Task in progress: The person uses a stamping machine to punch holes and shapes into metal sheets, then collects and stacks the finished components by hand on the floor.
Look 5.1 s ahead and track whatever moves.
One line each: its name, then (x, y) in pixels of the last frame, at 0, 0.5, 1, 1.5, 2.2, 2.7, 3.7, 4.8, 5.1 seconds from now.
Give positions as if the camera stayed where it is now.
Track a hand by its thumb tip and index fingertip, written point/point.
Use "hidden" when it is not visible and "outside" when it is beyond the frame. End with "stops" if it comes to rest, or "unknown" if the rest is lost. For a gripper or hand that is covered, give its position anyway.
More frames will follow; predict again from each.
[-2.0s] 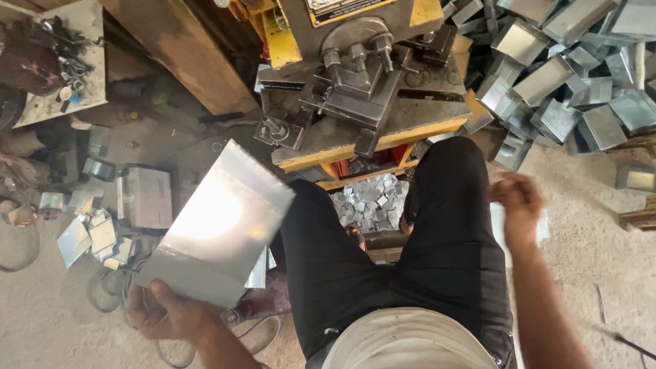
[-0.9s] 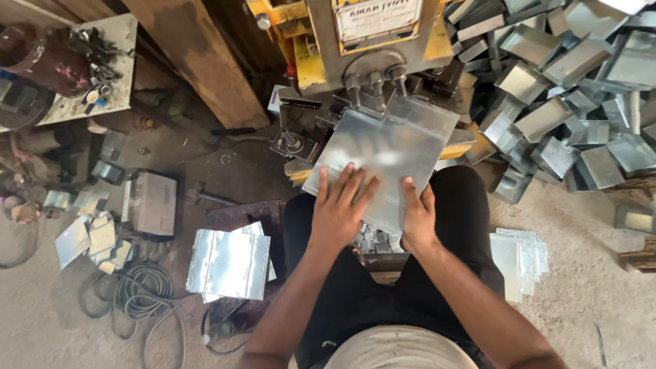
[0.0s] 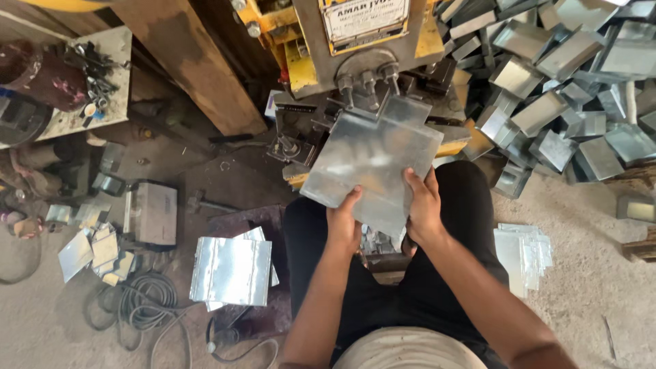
square galvanized metal sheet: (373, 167) (374, 167) (396, 207) (384, 157) (399, 202) (376, 156) (555, 182) (516, 257) (516, 257)
square galvanized metal sheet: (232, 272) (232, 272) (232, 272) (232, 272) (232, 272) (232, 272) (229, 265) (289, 215) (377, 200)
left hand: (360, 196)/(351, 183) (359, 185)/(346, 172) (315, 298)/(363, 255) (379, 245)/(382, 200) (353, 238)/(353, 221) (356, 194)/(350, 181) (275, 246)/(259, 239) (222, 261)/(215, 256) (307, 231)/(299, 223)
right hand: (410, 176)/(411, 160) (442, 167)/(472, 144) (412, 232)/(425, 220) (407, 164)/(412, 150) (425, 195)/(407, 184) (407, 166)/(405, 158) (616, 214)/(630, 197) (531, 207)/(525, 201) (403, 240)/(400, 222)

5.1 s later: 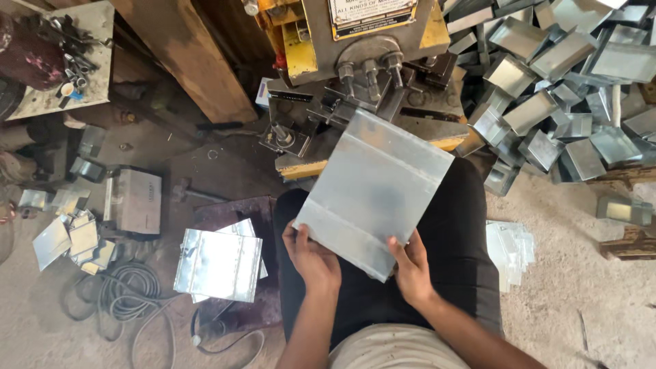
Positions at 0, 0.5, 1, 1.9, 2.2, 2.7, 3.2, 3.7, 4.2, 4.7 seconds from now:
square galvanized metal sheet: (374, 193) (376, 157) (388, 208) (371, 160) (371, 161) (384, 186) (383, 150) (385, 172) (373, 167) (377, 152)
left hand: (299, 222)/(292, 215) (360, 238)/(358, 210) (356, 237)/(361, 219) (362, 187)/(342, 174) (361, 187)/(340, 176) (307, 280)/(362, 247) (365, 214)/(377, 174) (360, 218)/(371, 196) (353, 204)/(345, 190) (353, 179)/(342, 168)
right hand: (397, 234)/(393, 215) (404, 173)/(402, 163) (414, 204)/(398, 193) (444, 156)/(432, 148) (436, 166)/(449, 138) (407, 218)/(411, 202) (407, 160)/(411, 148) (443, 173)/(410, 161) (408, 176)/(407, 165) (410, 150)/(409, 141)

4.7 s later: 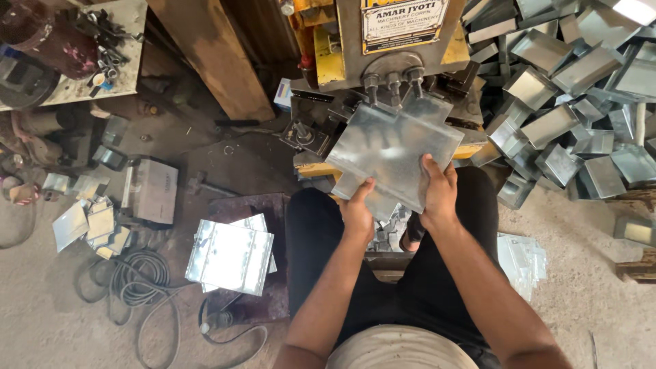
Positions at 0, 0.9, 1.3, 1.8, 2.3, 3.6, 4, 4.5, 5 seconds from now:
square galvanized metal sheet: (395, 156) outside (605, 265) (522, 264) stops
galvanized metal sheet with black mark: (230, 257) (235, 252) (245, 256) (245, 257) (235, 261) (214, 260) (237, 212) (408, 190) (400, 156)
left hand: (370, 181)/(359, 170) (276, 240)/(270, 232) (281, 245)/(277, 232) (283, 257)/(281, 244) (245, 263)/(206, 281) (225, 267)/(203, 281) (217, 254)/(215, 257) (371, 185)/(353, 153) (375, 216)/(394, 180)
right hand: (428, 155)/(428, 147) outside (647, 317)/(642, 331) (565, 300)/(549, 292) (509, 197)/(499, 196) (386, 221)/(380, 215) (392, 237)/(386, 226) (423, 231)/(429, 213) (418, 180)/(424, 163)

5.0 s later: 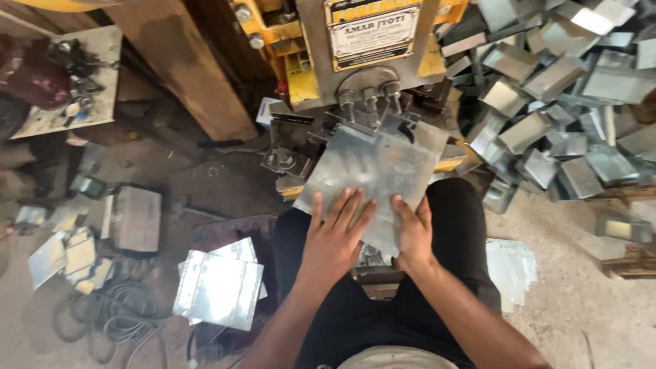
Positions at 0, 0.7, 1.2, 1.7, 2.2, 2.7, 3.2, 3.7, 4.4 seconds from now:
galvanized metal sheet with black mark: (372, 182) (375, 179) (372, 194) (365, 206) (370, 186) (364, 242) (381, 180) (380, 177) (373, 203)
left hand: (357, 238)/(372, 202) (357, 211)/(371, 192) (357, 225)/(370, 204) (355, 237)/(348, 222) (355, 205)/(338, 194) (342, 257)/(352, 234) (385, 300)/(375, 239) (358, 218)/(374, 197) (363, 243)/(352, 226)
right hand: (397, 199)/(402, 181) (396, 199)/(400, 182) (432, 201)/(400, 191) (402, 219)/(399, 206) (443, 186)/(420, 174) (418, 217)/(425, 206) (403, 191)/(405, 179) (429, 176)/(409, 166) (405, 215)/(397, 208)

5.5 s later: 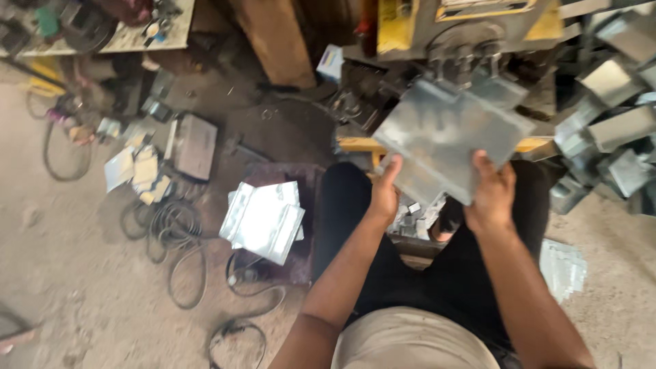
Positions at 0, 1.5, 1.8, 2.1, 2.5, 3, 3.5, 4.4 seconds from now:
galvanized metal sheet with black mark: (451, 138) (575, 273) stops
square galvanized metal sheet: (261, 222) (376, 187) (435, 178) (441, 148) (445, 148) (419, 185) (437, 148) (448, 182)
left hand: (395, 161)/(404, 155) (291, 201)/(290, 195) (354, 194)/(350, 184) (370, 224)/(349, 199) (417, 175)/(445, 153) (394, 224)/(386, 209) (422, 167)/(403, 149) (388, 237)/(415, 213)
right hand: (479, 154)/(479, 144) (618, 234)/(608, 223) (440, 225)/(435, 214) (457, 179)/(450, 171) (456, 181)/(448, 172) (449, 219)/(450, 201) (485, 153)/(488, 136) (477, 206)/(486, 191)

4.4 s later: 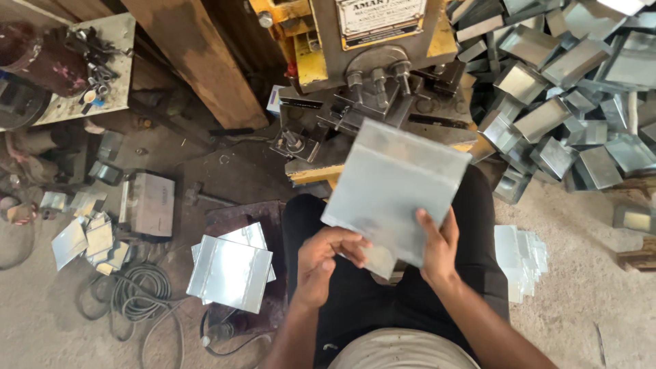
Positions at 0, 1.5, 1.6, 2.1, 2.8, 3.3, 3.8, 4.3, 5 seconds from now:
square galvanized metal sheet: (396, 195) (382, 183) (383, 166) (387, 157) (603, 187) (517, 244) stops
square galvanized metal sheet: (230, 274) (230, 274) (230, 274) (230, 274) (226, 268) (228, 268) (229, 269) (234, 269) (221, 236)
left hand: (333, 261)/(359, 232) (363, 223)/(357, 209) (360, 199)/(351, 183) (358, 180)/(349, 170) (273, 253)/(261, 251) (264, 253)/(259, 246) (267, 255)/(268, 255) (270, 257)/(272, 253) (192, 291)/(159, 286)
right hand: (421, 213)/(427, 198) (415, 198)/(412, 188) (415, 173)/(411, 164) (414, 159)/(416, 147) outside (542, 323)/(532, 325) (538, 263)/(534, 259) (539, 246)/(527, 237) (491, 225)/(485, 220)

